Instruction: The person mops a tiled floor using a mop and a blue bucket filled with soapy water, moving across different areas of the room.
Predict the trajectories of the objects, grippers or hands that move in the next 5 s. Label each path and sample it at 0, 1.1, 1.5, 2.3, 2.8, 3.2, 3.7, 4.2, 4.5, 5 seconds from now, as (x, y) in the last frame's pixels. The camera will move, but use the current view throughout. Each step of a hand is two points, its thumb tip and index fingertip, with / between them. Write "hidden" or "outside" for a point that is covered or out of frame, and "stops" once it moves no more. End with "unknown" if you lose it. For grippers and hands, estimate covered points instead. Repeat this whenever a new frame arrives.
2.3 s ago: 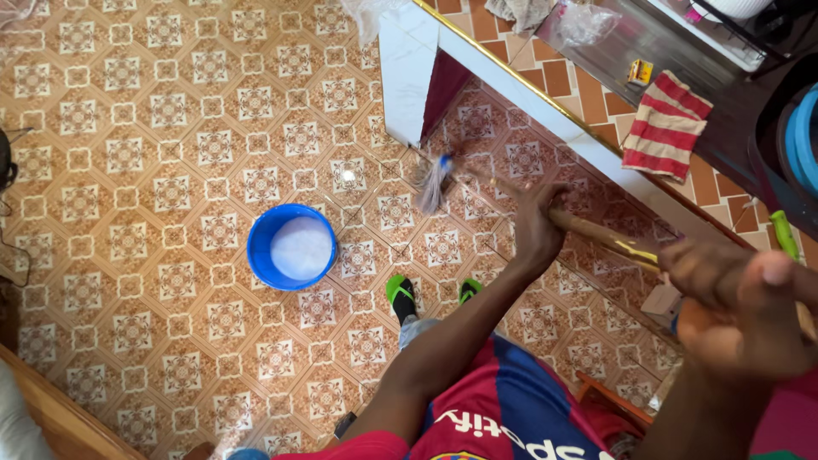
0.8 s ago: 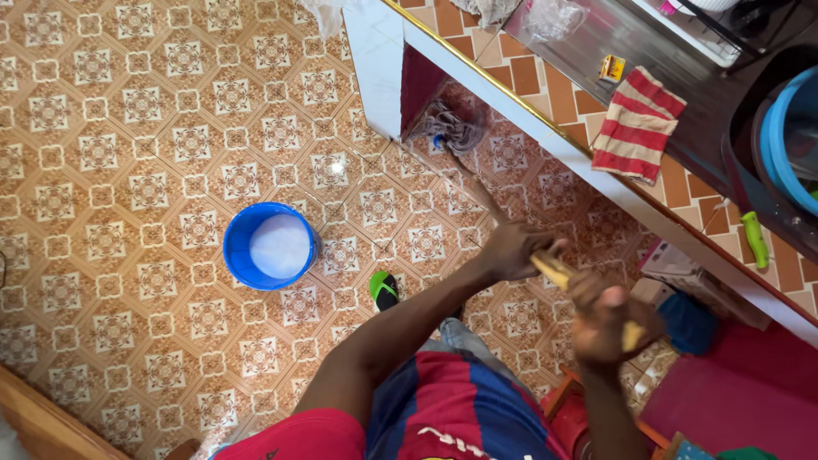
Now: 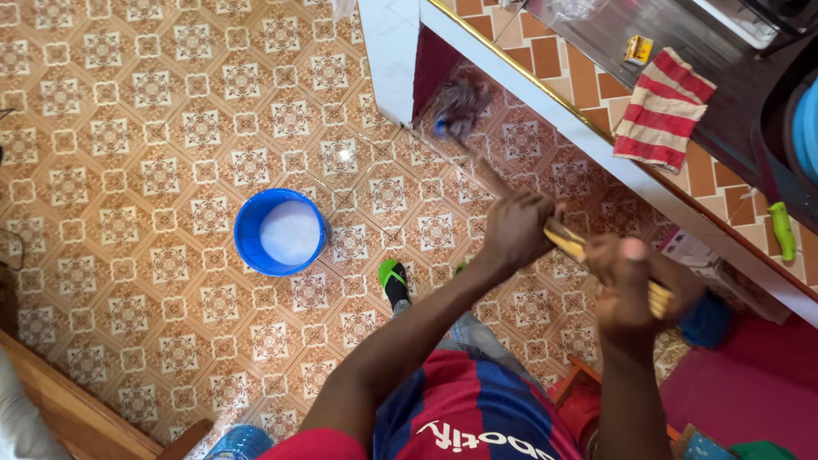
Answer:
wooden-handled string mop: (498, 187) (594, 217) (582, 217) (510, 193) (477, 173) (506, 213) (565, 229) (674, 270) (714, 307) (614, 278)
left hand: (565, 209)/(545, 223) (642, 264)/(653, 250) (643, 281)/(647, 268) (573, 218)/(555, 222) (518, 186)/(520, 189) (570, 246)/(559, 244) (572, 274)/(570, 252) (672, 319)/(689, 293) (768, 373)/(758, 360) (650, 336)/(650, 332)
right hand: (627, 248)/(605, 274) (763, 275)/(721, 297) outside/(768, 368) (664, 262)/(647, 293) (525, 235)/(513, 241) (595, 293)/(594, 322) (532, 313)/(545, 329) (742, 356)/(717, 369) outside outside/(787, 439)

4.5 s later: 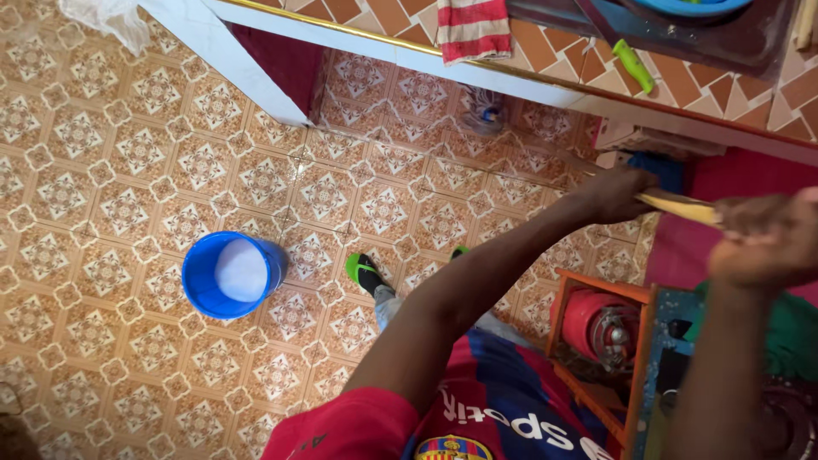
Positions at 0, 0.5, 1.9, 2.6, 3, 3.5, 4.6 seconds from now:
wooden-handled string mop: (585, 167) (488, 183) (628, 176) (611, 204) (521, 194) (474, 204) (392, 203)
left hand: (656, 206)/(647, 198) (550, 220)/(550, 217) (658, 229)/(650, 225) (703, 252)/(702, 243) (597, 230)/(599, 217) (542, 219)/(539, 217) (449, 217)/(452, 216)
right hand: outside/(777, 250) (701, 231)/(663, 260) (700, 250)/(682, 260) outside (784, 239)/(745, 272) (680, 205)/(658, 253) (526, 224)/(512, 231)

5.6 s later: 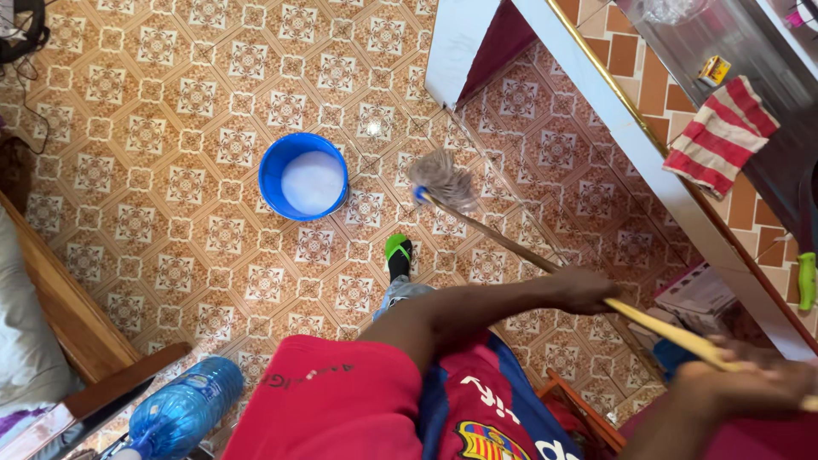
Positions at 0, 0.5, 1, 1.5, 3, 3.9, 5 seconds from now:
wooden-handled string mop: (537, 261) (416, 166) (464, 184) (431, 174) (386, 292) (363, 356) (248, 333)
left hand: (618, 312)/(607, 307) (464, 195)/(467, 193) (545, 206)/(549, 195) (502, 192)/(506, 165) (417, 245)/(418, 249) (378, 282)/(367, 283) (273, 259)/(266, 264)
right hand: (806, 367)/(764, 375) (532, 214)/(514, 229) (688, 183)/(650, 207) (663, 147)/(635, 191) (494, 259)/(513, 271) (380, 258)/(426, 262) (199, 206)/(235, 210)

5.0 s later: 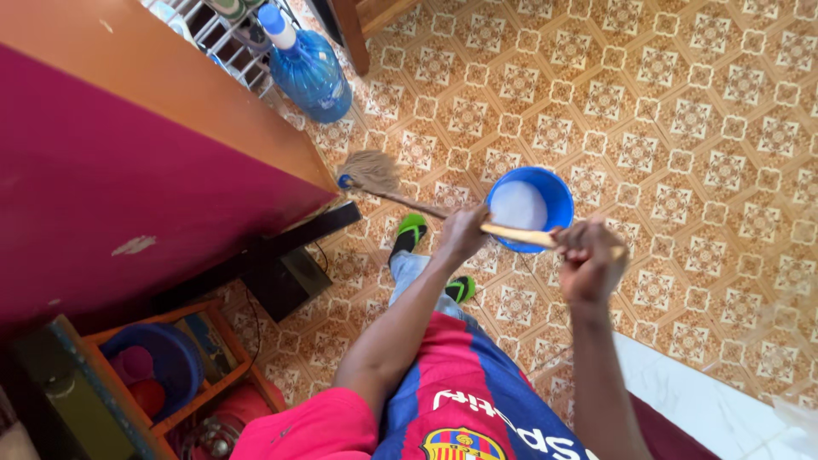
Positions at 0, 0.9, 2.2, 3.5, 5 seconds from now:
wooden-handled string mop: (435, 212) (424, 70) (511, 76) (444, 42) (539, 75)
left hand: (491, 226)/(487, 219) (479, 116)/(483, 107) (537, 143)/(537, 139) (479, 96)/(477, 93) (553, 133)/(551, 132)
right hand: (595, 219)/(590, 255) (560, 66)/(537, 114) (546, 122)/(522, 140) (480, 81)/(470, 101) (540, 119)/(525, 137)

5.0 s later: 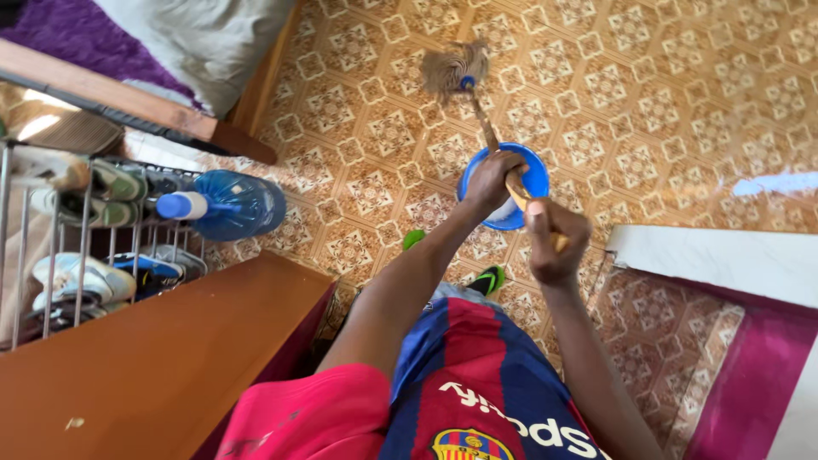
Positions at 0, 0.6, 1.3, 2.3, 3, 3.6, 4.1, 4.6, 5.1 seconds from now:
wooden-handled string mop: (492, 141) (505, 203) (598, 168) (756, 300) (772, 289) (689, 198) (603, 143) outside outside
left hand: (530, 169)/(526, 167) (567, 228)/(570, 222) (627, 200)/(631, 198) (751, 349)/(746, 349) (763, 335)/(760, 333) (671, 230)/(661, 226) (610, 170)/(597, 172) (508, 47)/(512, 42) outside
right hand: (543, 208)/(535, 225) (717, 217)/(715, 275) (744, 226)/(744, 237) outside outside (771, 285)/(775, 288) (735, 184)/(703, 204) (570, 7)/(561, 32) outside

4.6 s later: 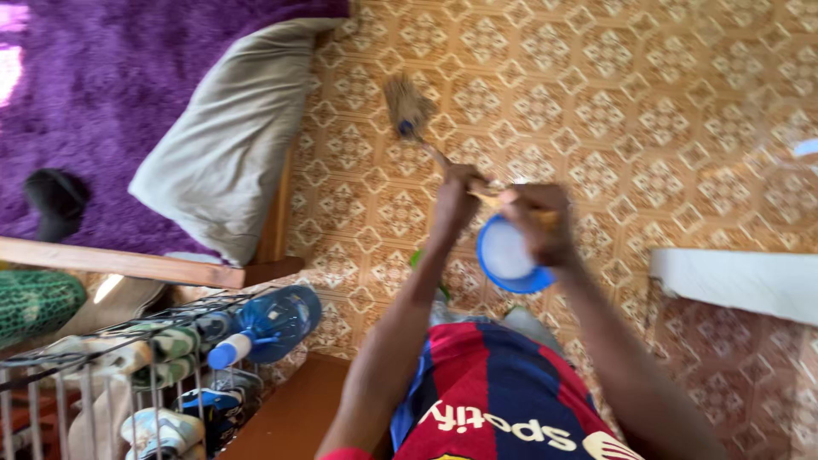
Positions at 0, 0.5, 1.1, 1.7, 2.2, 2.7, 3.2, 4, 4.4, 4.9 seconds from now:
wooden-handled string mop: (442, 161) (381, 149) (404, 5) outside outside outside outside outside outside (595, 45)
left hand: (479, 187)/(481, 181) (438, 156)/(437, 153) (447, 51)/(443, 50) outside (429, 18)/(427, 20) (431, 5)/(428, 5) (500, 28)/(492, 25) (515, 74)/(515, 69) (581, 82)/(584, 80) (596, 137)/(595, 124)
right hand: (514, 201)/(514, 215) (452, 118)/(451, 138) outside/(488, 9) outside outside outside outside outside outside (606, 42)/(589, 53)

